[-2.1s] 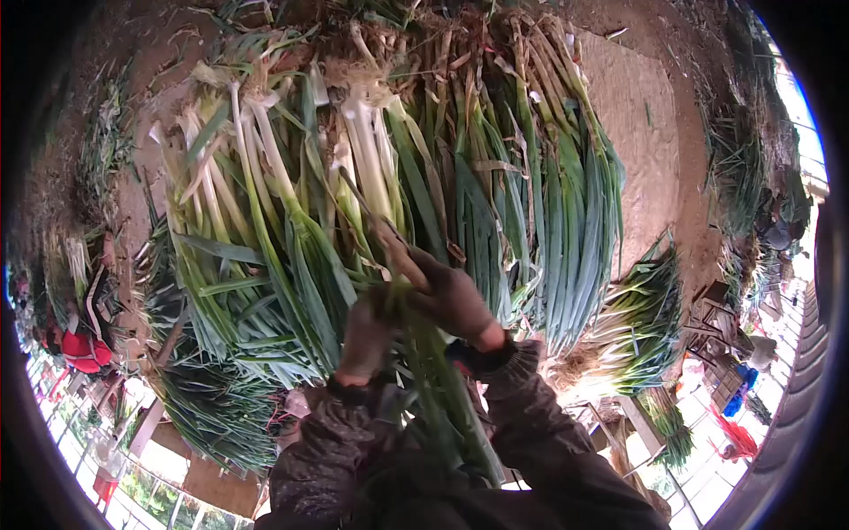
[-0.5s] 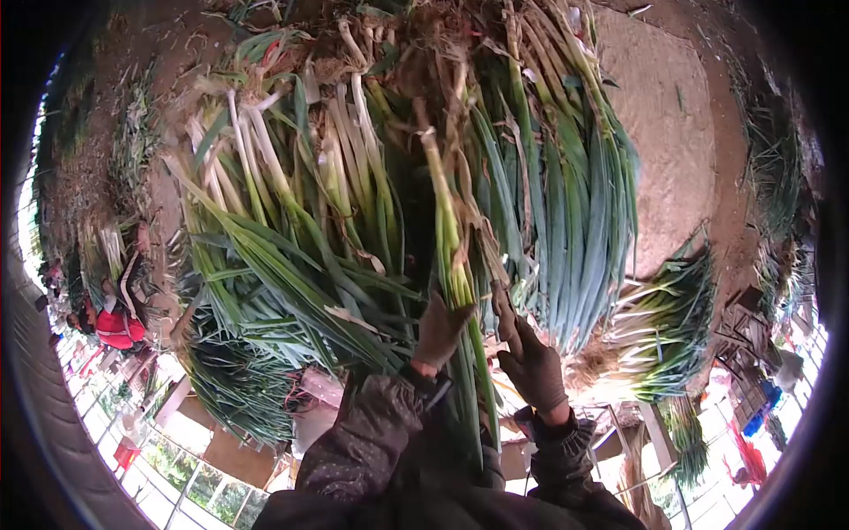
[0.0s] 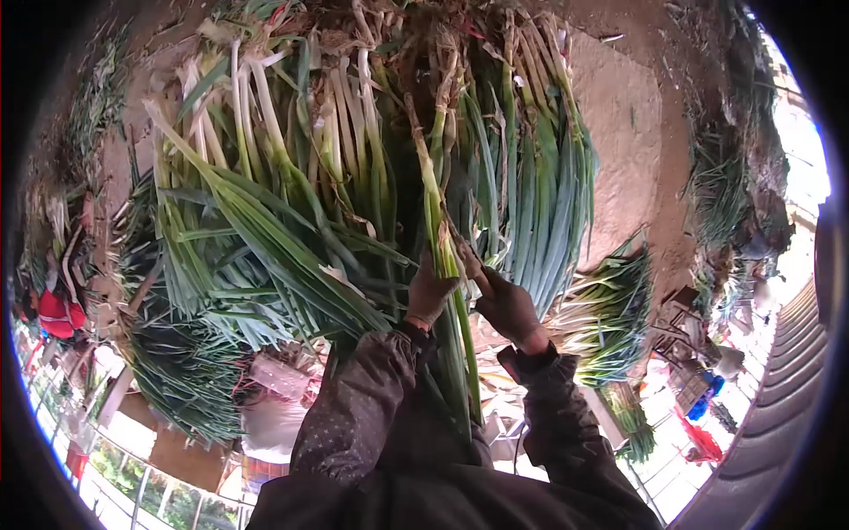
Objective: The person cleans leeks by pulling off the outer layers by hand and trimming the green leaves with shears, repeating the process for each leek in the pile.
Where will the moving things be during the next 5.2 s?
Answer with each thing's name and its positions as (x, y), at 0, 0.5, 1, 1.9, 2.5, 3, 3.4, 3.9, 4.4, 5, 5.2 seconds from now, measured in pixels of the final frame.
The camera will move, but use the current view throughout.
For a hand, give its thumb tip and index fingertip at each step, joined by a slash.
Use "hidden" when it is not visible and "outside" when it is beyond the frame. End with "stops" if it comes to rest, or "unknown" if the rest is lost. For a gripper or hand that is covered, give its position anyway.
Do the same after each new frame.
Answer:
wooden-handled knife: (462, 249) (448, 221) (438, 174) (458, 209) (442, 202) (411, 187) (502, 224) (522, 240) (510, 276) (515, 262) (512, 242)
leek with yellow-green neck: (440, 238) (430, 229) (437, 219) (435, 215) (419, 202) (226, 208) (243, 223) stops
leek with bent leaf: (438, 154) (438, 154) (438, 154) (438, 154) (438, 154) (438, 154) (436, 149) (508, 204) (499, 207) stops
left hand: (460, 276)/(440, 247) (453, 277)/(423, 238) (466, 278)/(431, 239) (464, 270)/(442, 245) (440, 251)/(433, 221) (252, 244)/(226, 234) (441, 178)/(424, 166) (508, 248)/(498, 237) (501, 247)/(485, 234) (493, 232)/(484, 227) (494, 232)/(486, 227)
right hand: (477, 297)/(480, 270) (459, 259)/(463, 235) (449, 203)/(451, 191) (479, 252)/(478, 227) (456, 251)/(455, 215) (433, 243)/(433, 209) (508, 270)/(506, 242) (532, 296)/(535, 265) (519, 328)/(529, 294) (526, 311)/(532, 283) (518, 288)/(527, 259)

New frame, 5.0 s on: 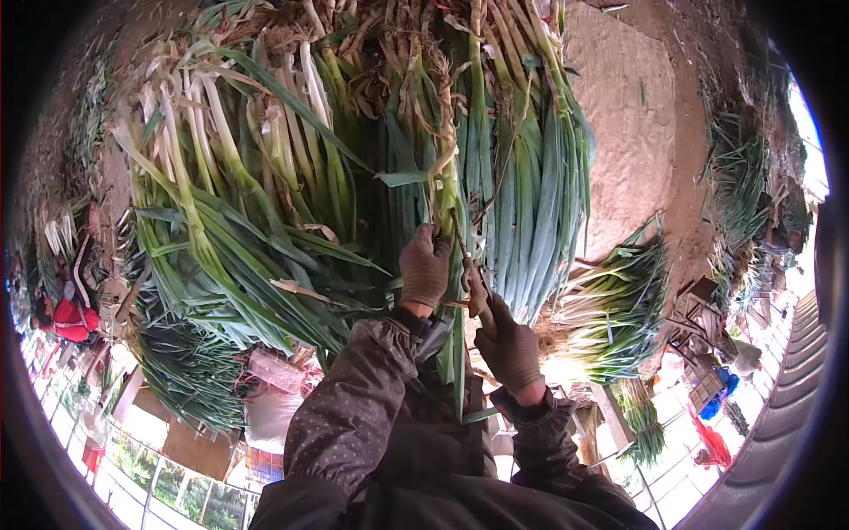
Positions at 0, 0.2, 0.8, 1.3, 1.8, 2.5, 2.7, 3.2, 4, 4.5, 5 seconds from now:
wooden-handled knife: (471, 272) (470, 246) (464, 187) (456, 146) (460, 144) (425, 196) (307, 145) (419, 181) (494, 210) (481, 266) (469, 244)
leek with bent leaf: (446, 212) (445, 213) (446, 204) (441, 199) (430, 214) (393, 235) (292, 207) (199, 184) (239, 170) stops
leek with dangling yellowish skin: hidden hidden hidden hidden hidden hidden hidden (416, 101) (447, 144) (453, 219) (451, 222)
thick leek with long white stem: hidden hidden hidden hidden hidden hidden hidden hidden (419, 141) (431, 208) (431, 209)
left hand: (445, 236)/(438, 229) (447, 236)/(439, 229) (442, 234)/(437, 230) (441, 232)/(429, 225) (431, 248)/(417, 234) (393, 271)/(386, 250) (311, 271)/(302, 241) (221, 191)/(194, 186) (449, 208)/(418, 174) (461, 304)/(434, 262) (459, 302)/(434, 258)
right hand: (481, 330)/(492, 296) (475, 302)/(488, 267) (469, 235)/(478, 205) (461, 188)/(471, 174) (476, 189)/(473, 170) (436, 254)/(443, 214) (329, 207)/(333, 157) (429, 249)/(439, 212) (503, 282)/(511, 242) (496, 327)/(503, 293) (480, 292)/(488, 263)

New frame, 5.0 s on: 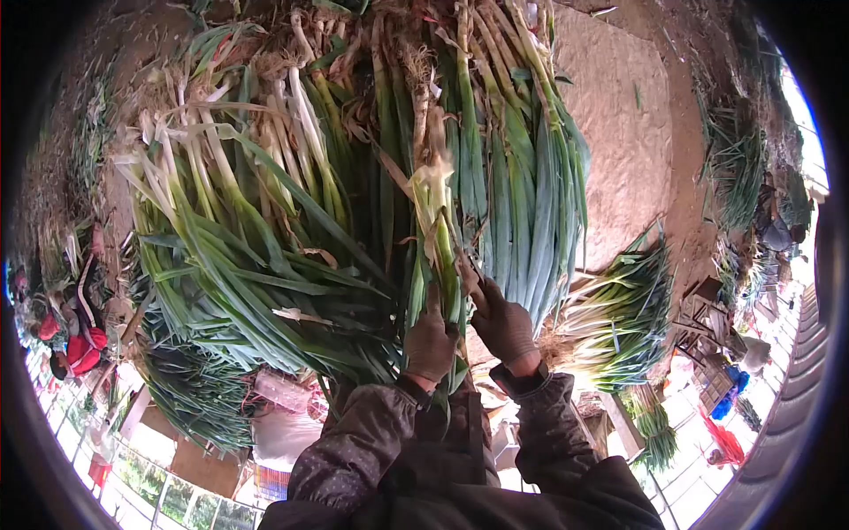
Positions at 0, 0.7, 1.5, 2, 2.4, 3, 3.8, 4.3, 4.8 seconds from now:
wooden-handled knife: (463, 265) (448, 186) (461, 132) (493, 210) (473, 264) (447, 290) (443, 225) (435, 170) (427, 126)
leek with dangling yellowish skin: (442, 245) (438, 235) (441, 225) (481, 208) stops
thick leek with long white stem: (423, 232) (421, 222) (419, 220) (430, 213) (429, 216) (421, 219) (428, 230) (428, 221) (431, 214)
left hand: (455, 323)/(428, 280) (450, 324)/(422, 279) (458, 324)/(435, 279) (442, 266)/(426, 245) (429, 252)/(416, 242) (416, 257)/(411, 246) (409, 252)/(407, 257) (411, 255)/(411, 252) (413, 263)/(410, 251)
right hand: (475, 312)/(482, 284) (454, 224)/(463, 200) (462, 168)/(471, 147) (499, 254)/(506, 224) (479, 318)/(488, 283) (461, 351)/(471, 317) (452, 274)/(461, 244) (444, 215)/(453, 189) (440, 170)/(446, 154)

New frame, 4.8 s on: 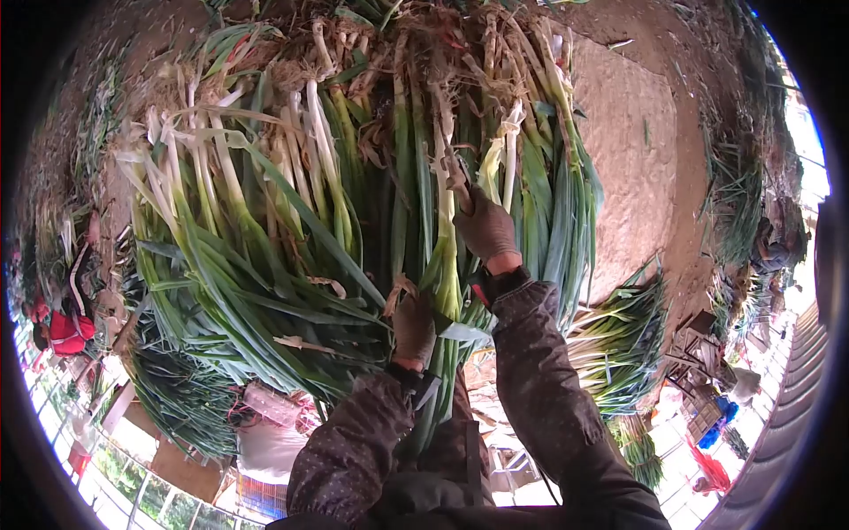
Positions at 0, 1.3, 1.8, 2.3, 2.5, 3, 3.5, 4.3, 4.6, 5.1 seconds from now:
wooden-handled knife: (451, 162) (498, 287) (480, 284) (464, 320) (456, 285) (434, 190) (291, 268) (476, 296) (481, 291) (429, 333)
thick leek with long white stem: (446, 252) (462, 266) (450, 270) (436, 283) (432, 278) (393, 287) (240, 310) (247, 272) stops
leek with tan stem and long roots: hidden (431, 208) (431, 208) (431, 208) (431, 208) (431, 208) (431, 208) (433, 240) (427, 243) (383, 297)
left hand: (424, 301)/(421, 288) (450, 302)/(447, 304) (458, 328)/(412, 288) (440, 336)/(407, 290) (435, 340)/(396, 287) (385, 352)/(363, 302) (224, 389)/(189, 342) (449, 263)/(417, 258) (435, 266)/(412, 259) (383, 325)/(371, 311)
right hand: (461, 209)/(467, 192) (498, 344)/(507, 312) (488, 343)/(493, 310) (470, 380)/(484, 343) (459, 351)/(467, 316) (432, 255)/(440, 225) (321, 319)/(314, 280) (481, 357)/(485, 326) (486, 352)/(488, 324) (443, 399)/(451, 361)

